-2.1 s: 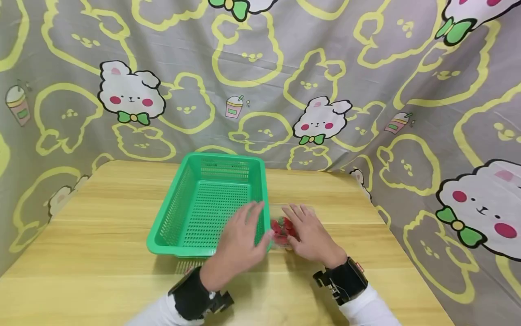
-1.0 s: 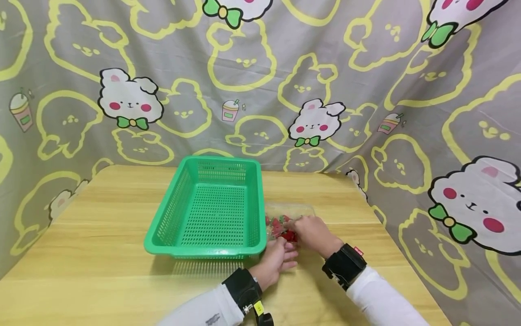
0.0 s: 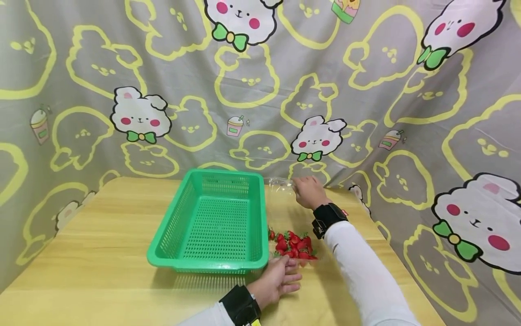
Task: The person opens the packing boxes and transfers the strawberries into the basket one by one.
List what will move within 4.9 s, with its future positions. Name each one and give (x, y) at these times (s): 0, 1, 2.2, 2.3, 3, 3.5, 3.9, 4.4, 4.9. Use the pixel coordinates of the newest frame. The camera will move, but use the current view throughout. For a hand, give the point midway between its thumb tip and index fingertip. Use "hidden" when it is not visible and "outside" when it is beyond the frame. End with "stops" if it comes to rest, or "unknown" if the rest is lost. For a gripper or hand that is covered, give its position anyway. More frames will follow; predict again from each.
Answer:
left hand: (294, 261) (300, 276) (161, 221) (162, 223) stops
right hand: (294, 184) (298, 189) (298, 233) (299, 233) (295, 238) (295, 240) (295, 244) (294, 238) (293, 233)

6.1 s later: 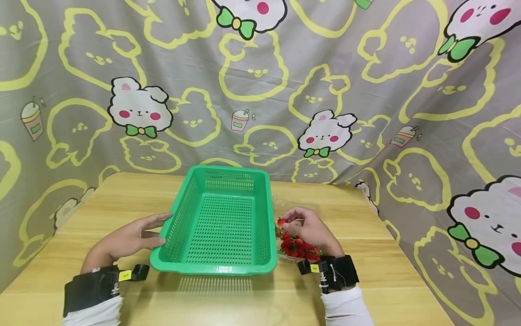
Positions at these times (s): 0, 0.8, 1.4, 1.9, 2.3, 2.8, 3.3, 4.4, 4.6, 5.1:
red strawberry: (282, 223) (267, 225) (239, 251) stops
red strawberry: hidden hidden hidden (287, 242) (287, 242) (288, 238) (287, 239) (286, 232) (285, 230) (284, 226)
right hand: (284, 225) (271, 227) (289, 225) (295, 232) (294, 230) (286, 242) (287, 240) (286, 233) (286, 231) (287, 226)

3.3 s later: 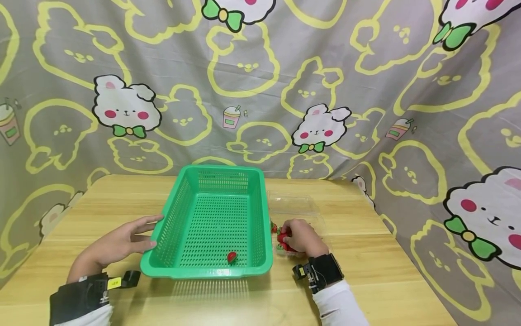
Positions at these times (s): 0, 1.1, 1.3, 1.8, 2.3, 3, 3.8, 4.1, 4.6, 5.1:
red strawberry: (283, 238) (281, 232) (280, 230) (279, 226) (279, 224) (268, 220) (255, 226) (235, 263) stops
right hand: (283, 239) (282, 232) (282, 230) (283, 225) (281, 222) (270, 218) (258, 223) (257, 223) (267, 219) (277, 217)

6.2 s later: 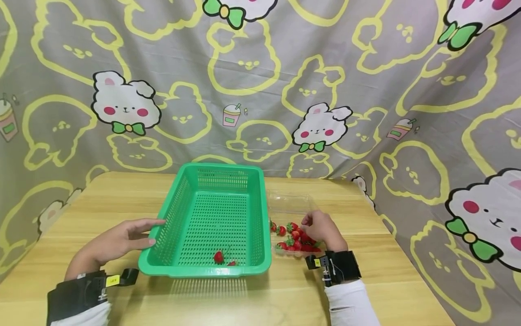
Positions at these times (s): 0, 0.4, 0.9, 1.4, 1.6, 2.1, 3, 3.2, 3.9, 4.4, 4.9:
red strawberry: (305, 236) (303, 234) (300, 232) (300, 232) (299, 232) (296, 229) (290, 223) (288, 222) (284, 221) (278, 220) (270, 220)
right hand: (302, 229) (305, 238) (302, 240) (300, 233) (300, 231) (296, 226) (293, 221) (291, 221) (286, 220) (279, 218) (270, 219)

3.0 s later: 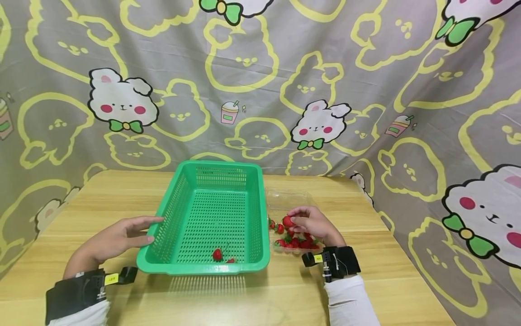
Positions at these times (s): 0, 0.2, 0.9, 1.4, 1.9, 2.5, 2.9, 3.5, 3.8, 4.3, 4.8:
red strawberry: (289, 221) (287, 220) (283, 218) (277, 218) (268, 218) (258, 225) (257, 226) (244, 233) stops
right hand: (291, 219) (290, 218) (285, 217) (278, 216) (269, 217) (258, 224) (257, 224) (260, 221) (269, 217) (279, 219) (294, 234)

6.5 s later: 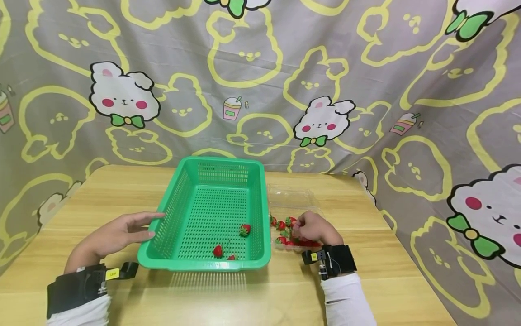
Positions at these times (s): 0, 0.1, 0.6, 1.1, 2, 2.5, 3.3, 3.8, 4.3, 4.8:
red strawberry: (295, 229) (295, 229) (294, 227) (291, 224) (283, 222) (277, 219) (270, 218) (262, 220) (258, 223) (241, 243)
right hand: (297, 236) (295, 235) (294, 230) (291, 227) (285, 222) (279, 219) (271, 218) (263, 221) (258, 222) (263, 219)

